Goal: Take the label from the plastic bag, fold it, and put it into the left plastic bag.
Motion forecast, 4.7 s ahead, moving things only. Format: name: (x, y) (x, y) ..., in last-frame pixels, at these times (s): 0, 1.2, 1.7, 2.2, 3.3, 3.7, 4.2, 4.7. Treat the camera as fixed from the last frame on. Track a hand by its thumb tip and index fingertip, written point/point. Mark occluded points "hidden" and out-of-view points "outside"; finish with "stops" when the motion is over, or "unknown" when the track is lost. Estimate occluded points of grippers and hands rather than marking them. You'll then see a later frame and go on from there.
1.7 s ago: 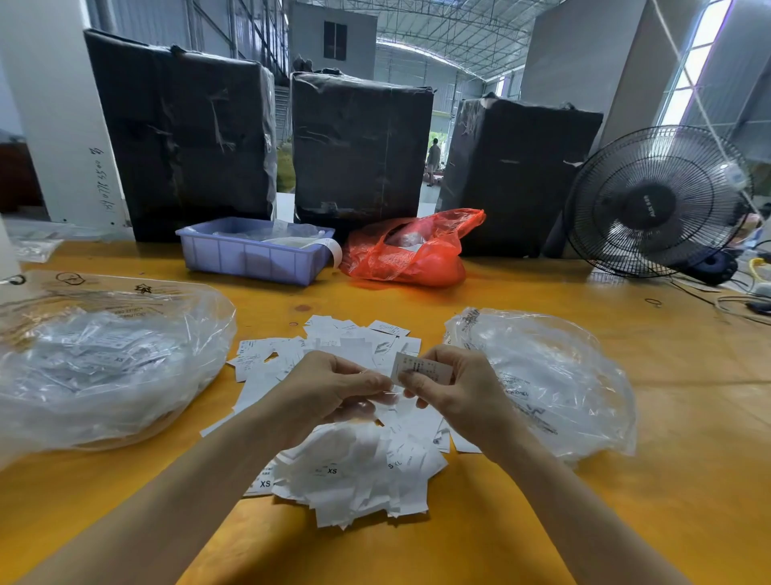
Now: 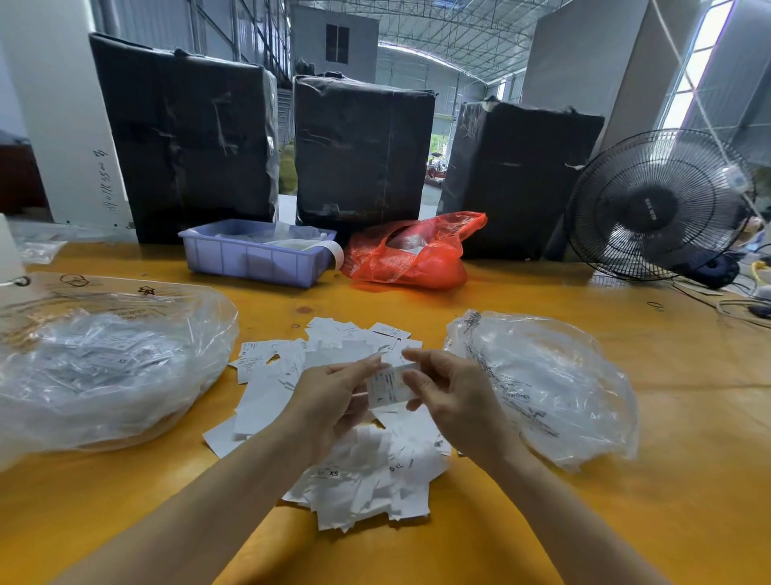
white printed label: (388, 386) (306, 326) hidden hidden hidden hidden hidden hidden
small clear plastic sleeve: (388, 386) (306, 326) hidden hidden hidden hidden hidden hidden
small clear plastic sleeve: hidden hidden hidden hidden (392, 379) (387, 403) (358, 389) (371, 392)
left hand: (384, 356)/(392, 373) (307, 314)/(307, 321) unknown
right hand: (403, 371)/(401, 346) (529, 332)/(522, 324) unknown

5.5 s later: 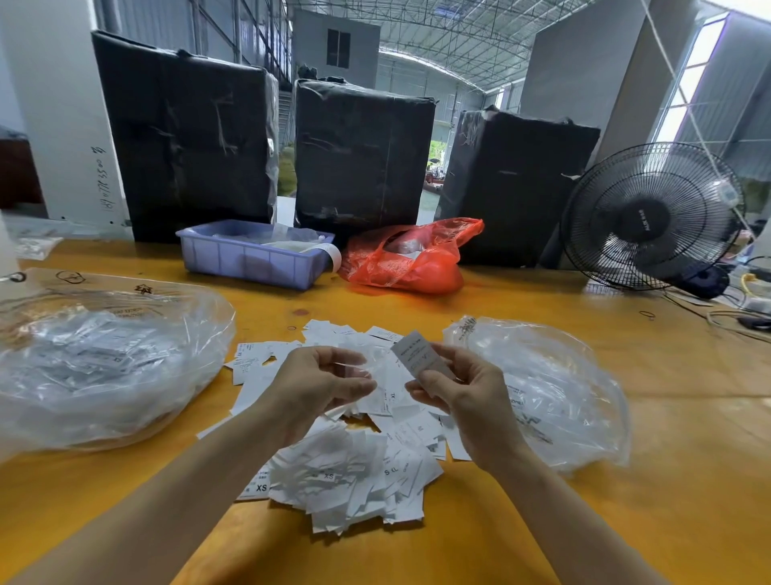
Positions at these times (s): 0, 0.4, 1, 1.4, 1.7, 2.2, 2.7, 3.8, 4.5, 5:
white printed label: (420, 357) (437, 363) (400, 374) (387, 393) (391, 392) (400, 386) (437, 373) (435, 358) (428, 363) (426, 366)
small clear plastic sleeve: (364, 381) (365, 359) (357, 355) (359, 360) (359, 360) (365, 365) (375, 389) (369, 406) (373, 405) (372, 399)
left hand: (371, 391)/(365, 363) (377, 370)/(373, 360) (362, 359)/(361, 357) (369, 361)/(361, 359) (369, 359)/(361, 359) (378, 366)/(369, 366) (392, 390)/(386, 384) (389, 387)/(386, 389) (389, 382)/(390, 383) (386, 375)/(389, 376)
right hand: (418, 372)/(421, 343) (417, 377)/(424, 356) (409, 374)/(412, 369) (399, 386)/(402, 380) (402, 386)/(405, 381) (411, 379)/(413, 374) (430, 370)/(419, 360) (425, 357)/(433, 329) (417, 362)/(422, 343) (416, 364)/(423, 348)

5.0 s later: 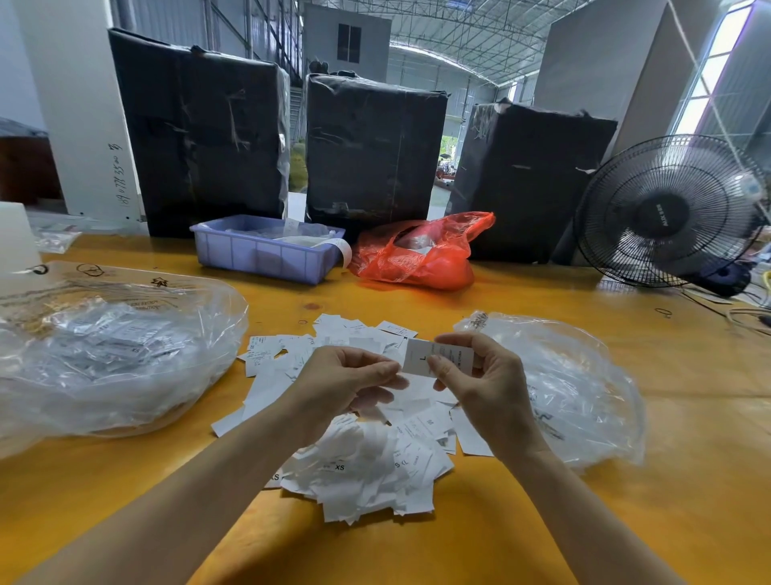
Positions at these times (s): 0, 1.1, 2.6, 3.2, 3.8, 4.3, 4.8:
white printed label: (437, 359) (444, 352) (438, 360) (442, 357) (426, 374) (404, 385) (390, 387)
left hand: (397, 369)/(400, 370) (406, 376)/(409, 378) (402, 374)/(404, 374) (406, 385)/(402, 378) (400, 374)/(398, 373) (411, 383)/(408, 386) (399, 358)/(399, 360)
right hand: (427, 358)/(434, 342) (433, 350)/(443, 333) (427, 358)/(435, 342) (430, 354)/(439, 339) (417, 374)/(421, 358) (406, 387)/(399, 360) (387, 387)/(389, 350)

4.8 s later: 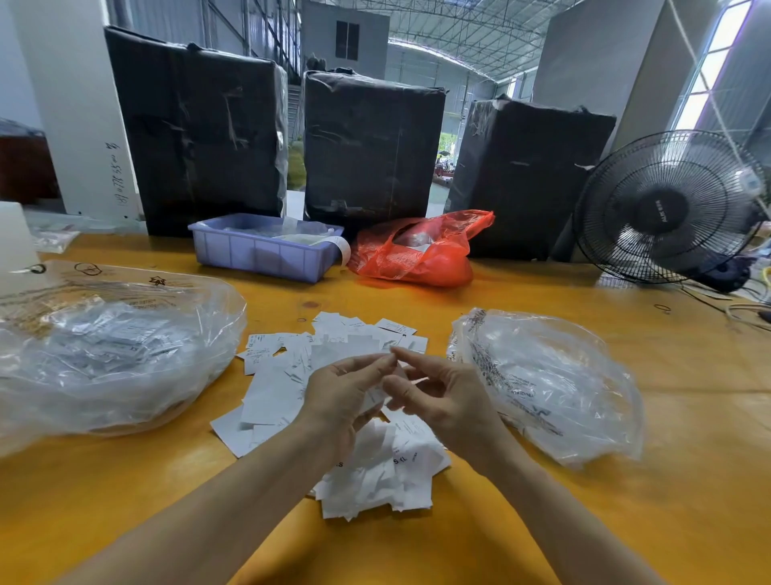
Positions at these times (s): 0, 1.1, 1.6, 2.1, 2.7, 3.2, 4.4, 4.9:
small clear plastic sleeve: hidden hidden hidden hidden hidden hidden (404, 358) (388, 369)

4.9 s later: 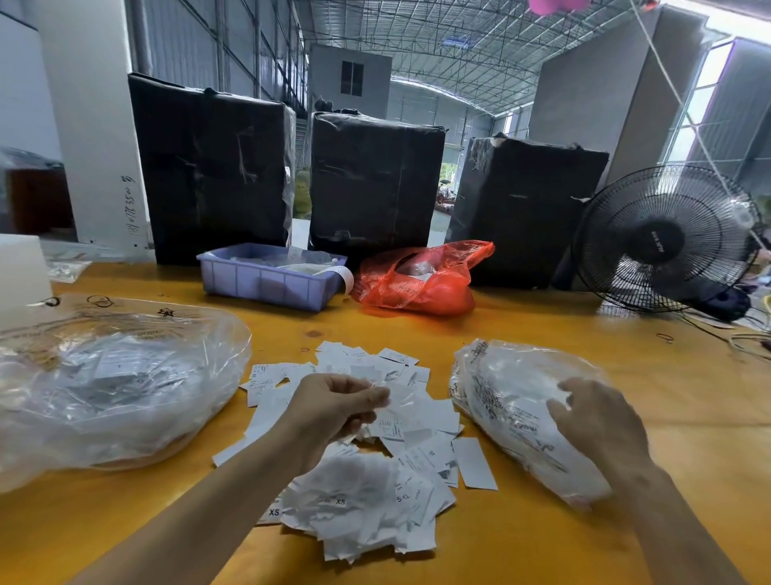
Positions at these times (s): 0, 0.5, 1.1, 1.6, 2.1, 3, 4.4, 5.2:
white printed label: hidden hidden (415, 433) (381, 403) (406, 388) (418, 384) (411, 395) (434, 382)
small clear plastic sleeve: (392, 403) (380, 398) (378, 409) (376, 403) (378, 394) (381, 402) (396, 421) (385, 410)
left hand: (392, 397)/(384, 398) (371, 385)/(365, 390) (371, 400)/(369, 402) (389, 380)/(402, 385) (378, 379)/(386, 385) (385, 377)/(386, 392) (415, 419)/(409, 422) (395, 412)/(382, 390)
right hand: (560, 398)/(560, 383) (412, 412)/(408, 391) (410, 420)/(407, 419) (407, 405)/(395, 400) (411, 398)/(426, 370) (429, 394)/(430, 370) (402, 406)/(407, 390) (425, 388)/(437, 363)

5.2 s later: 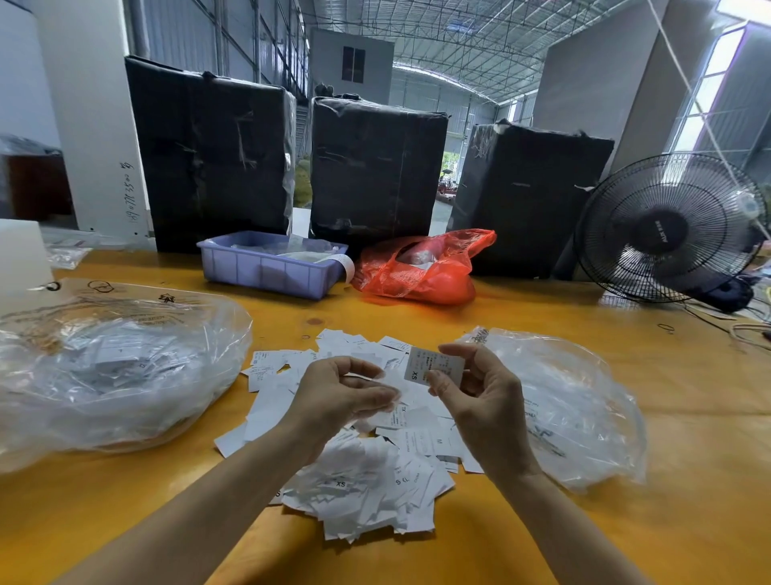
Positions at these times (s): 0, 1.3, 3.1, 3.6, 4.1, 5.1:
white printed label: (434, 368) (402, 386) (334, 354) hidden hidden hidden
small clear plastic sleeve: (385, 396) (397, 389) (334, 354) hidden hidden hidden
left hand: (395, 397)/(382, 376) (401, 387)/(393, 376) (339, 348)/(333, 353) unknown
right hand: (425, 373)/(437, 348) (412, 387)/(410, 364) (477, 352)/(473, 343) unknown

